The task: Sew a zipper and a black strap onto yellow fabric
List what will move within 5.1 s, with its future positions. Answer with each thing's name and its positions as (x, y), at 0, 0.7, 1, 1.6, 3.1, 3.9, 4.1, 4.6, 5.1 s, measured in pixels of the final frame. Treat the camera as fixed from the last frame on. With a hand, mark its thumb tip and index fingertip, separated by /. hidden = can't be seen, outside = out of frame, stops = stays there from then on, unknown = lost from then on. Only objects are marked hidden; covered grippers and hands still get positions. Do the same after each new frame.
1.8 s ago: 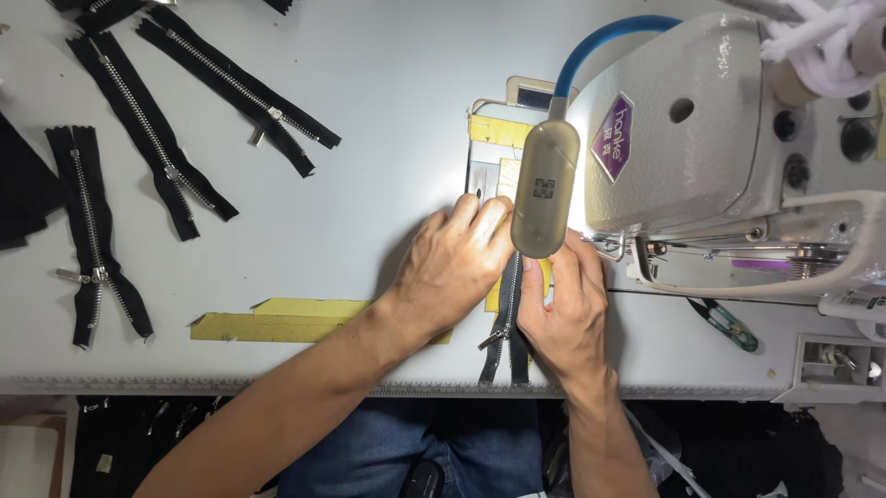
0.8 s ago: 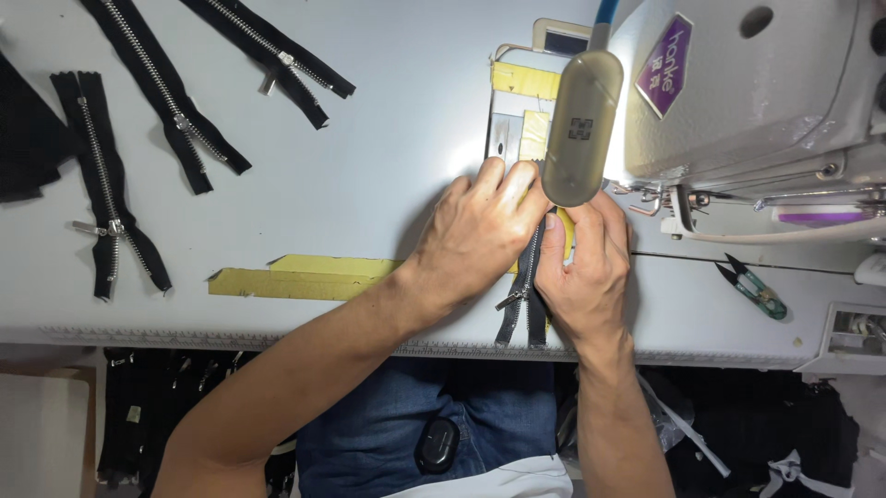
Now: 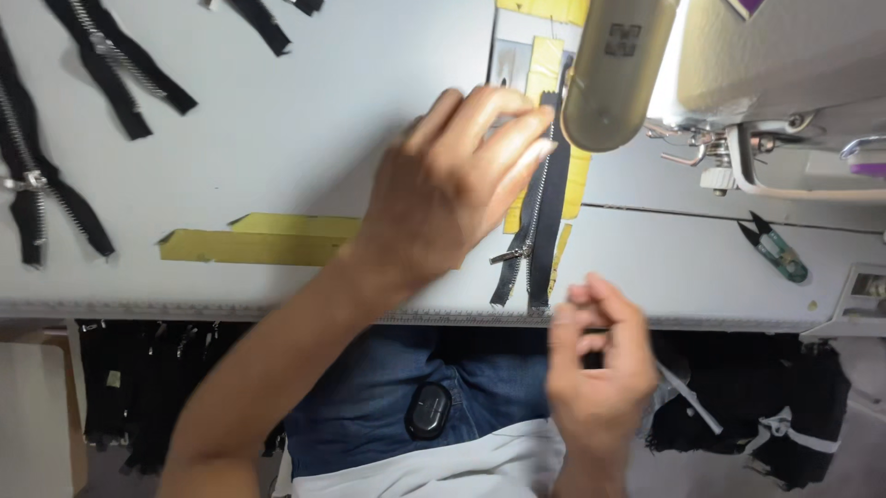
left hand: (540, 142)/(546, 117) (521, 292)/(523, 270) (532, 294)/(531, 279) (519, 286)/(517, 281) (544, 195)/(547, 147) (562, 173)/(551, 159) (563, 169)/(559, 155) (552, 173)/(537, 152) (558, 161)/(540, 152)
right hand: (567, 310)/(593, 278) (545, 305)/(548, 287) (554, 324)/(546, 305) (542, 308)/(537, 302) (560, 198)/(569, 191) (574, 194)/(575, 186) (570, 189)/(573, 184) (561, 189)/(571, 176) (561, 190)/(573, 180)

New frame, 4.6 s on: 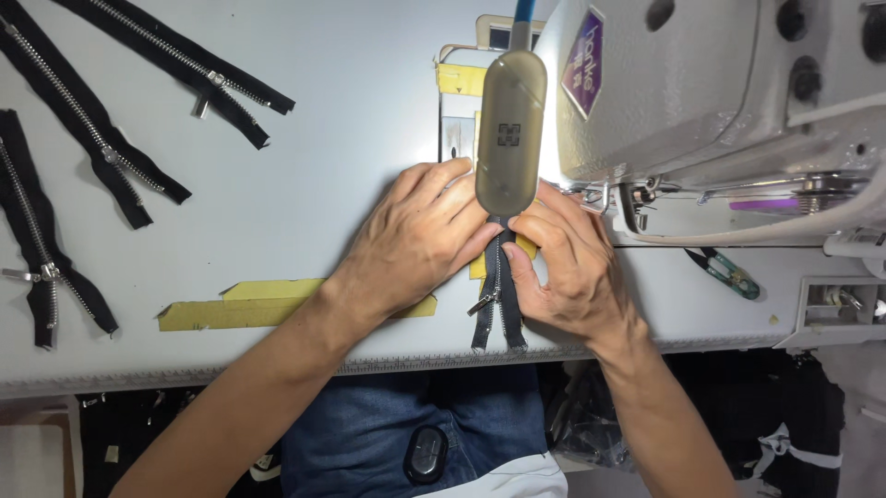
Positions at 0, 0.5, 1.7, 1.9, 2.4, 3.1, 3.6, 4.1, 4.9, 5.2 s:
black zipper with metal teeth: (500, 242) (498, 244) (502, 227) (501, 231) (507, 235) (514, 257) (514, 226) (508, 234) (505, 216) (505, 222)
left hand: (500, 222)/(485, 205) (502, 212)/(487, 205) (495, 224)/(490, 197) (499, 222)/(495, 195) (505, 225)/(492, 206) (503, 231)/(518, 220) (496, 232)/(521, 217) (500, 246)/(497, 204) (491, 230)/(498, 192) (496, 224)/(497, 197)
right hand: (512, 234)/(517, 223) (513, 235)/(520, 227) (520, 231)/(524, 221) (512, 243)/(516, 223) (530, 275)/(549, 246) (520, 291)/(503, 278) (575, 251)/(587, 240) (516, 218)/(511, 209) (524, 237)/(504, 208) (526, 237)/(508, 210)

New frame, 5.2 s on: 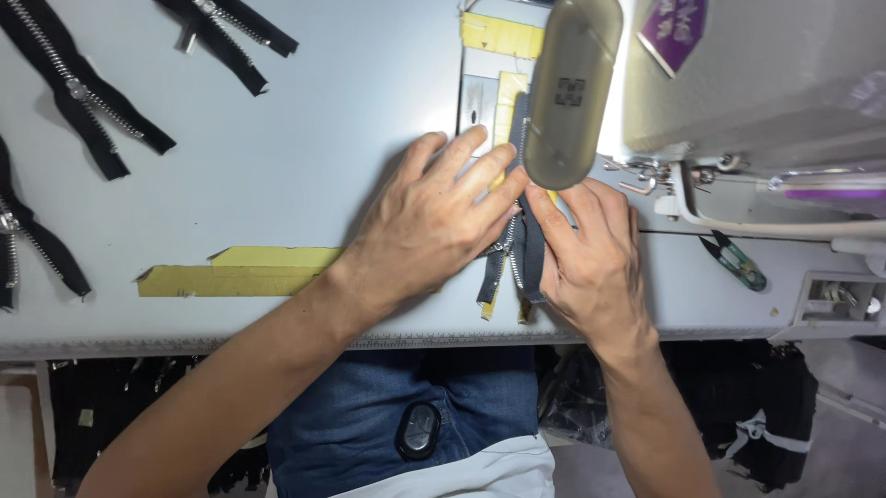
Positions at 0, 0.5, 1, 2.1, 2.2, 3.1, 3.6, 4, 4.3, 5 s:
black zipper with metal teeth: (526, 196) (522, 165) (524, 173) (525, 164) (523, 165) (520, 133) (532, 164) (530, 157) (518, 124) (529, 128)
left hand: (517, 199)/(521, 169) (511, 167)/(517, 137) (523, 163)/(519, 110) (498, 166)/(517, 137) (506, 164)/(517, 138) (513, 222)/(503, 188) (487, 182)/(501, 185) (499, 115)/(503, 107) (508, 35)/(515, 51) (527, 114)/(532, 87)
right hand: (546, 214)/(529, 184) (551, 185)/(530, 151) (544, 182)/(528, 152) (549, 190)/(529, 155) (546, 188)/(526, 150) (533, 249)/(559, 211) (547, 234)/(537, 215) (553, 244)/(533, 222) (559, 246)/(537, 225) (526, 239)/(515, 228)

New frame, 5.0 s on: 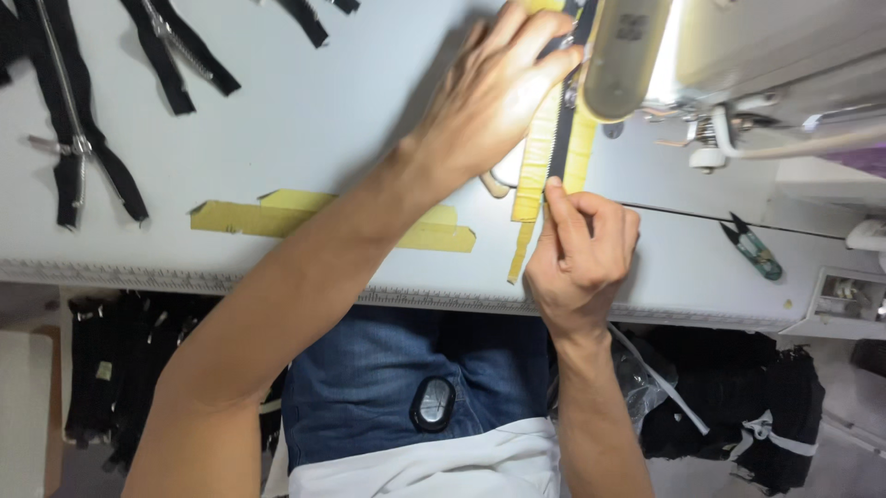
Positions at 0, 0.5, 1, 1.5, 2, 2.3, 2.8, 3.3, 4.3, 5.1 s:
black zipper with metal teeth: (568, 90) (564, 88) (566, 91) (568, 89) (572, 92) (569, 95) (550, 85) (547, 73) (566, 23) (554, 19)
left hand: (566, 78)/(572, 55) (585, 49)/(572, 38) (554, 48)/(543, 56) (550, 82)/(561, 65) (540, 77)/(560, 64) (535, 87)/(561, 62) (545, 166)/(571, 146) (552, 177)/(574, 157) (532, 134)/(550, 111) (541, 153)/(547, 142)
right hand: (557, 197)/(548, 184) (553, 200)/(546, 184) (556, 207)/(548, 191) (561, 203)/(549, 186) (558, 200)/(551, 184) (560, 201)/(549, 185) (570, 203)/(559, 187) (573, 212)/(556, 193) (552, 179)/(549, 165) (557, 192)/(563, 171)

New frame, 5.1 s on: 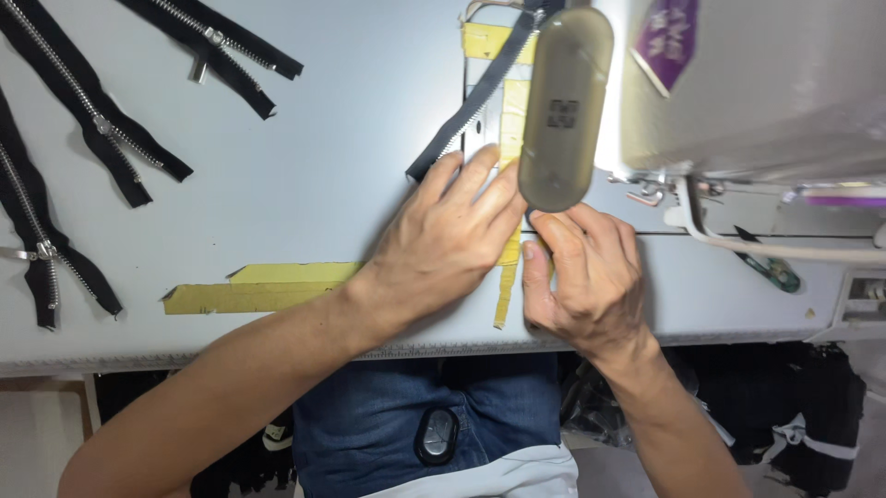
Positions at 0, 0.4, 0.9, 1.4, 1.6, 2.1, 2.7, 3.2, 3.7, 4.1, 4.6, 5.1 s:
black zipper with metal teeth: (505, 62) (516, 37) (527, 18) (509, 20) (503, 10) (499, 10) outside (371, 262) (436, 261) (497, 267) (504, 264) (509, 262)
left hand: (509, 206)/(517, 189) (503, 171)/(526, 140) (499, 190)/(524, 175) (498, 188)/(510, 161) (494, 189)/(515, 154) (471, 162)/(495, 127) outside (311, 295)/(319, 256) (436, 312)/(432, 277) (489, 299)/(485, 244) (502, 290)/(487, 251) (512, 271)/(501, 224)
right hand: (533, 240)/(538, 217) (530, 207)/(534, 172) (546, 218)/(547, 189) (548, 198)/(541, 172) (548, 199)/(537, 171) (554, 209)/(539, 184) (574, 203)/(570, 182) (535, 263)/(526, 252) (457, 264)/(463, 258) (537, 245)/(558, 212) (532, 233)/(525, 202) (539, 238)/(532, 198)

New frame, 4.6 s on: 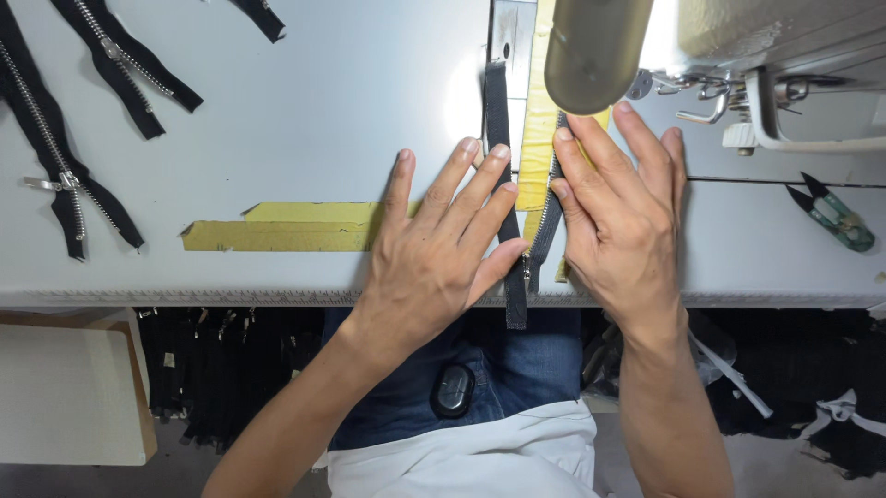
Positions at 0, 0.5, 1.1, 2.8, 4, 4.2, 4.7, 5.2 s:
black fabric strap: hidden hidden hidden hidden outside hidden (463, 470) (500, 338)
left hand: (526, 236)/(511, 193) (537, 214)/(527, 160) (546, 160)/(529, 88) (197, 375)/(184, 365) outside unknown
right hand: (562, 175)/(556, 140) (570, 180)/(563, 134) (566, 165)/(560, 113) unknown

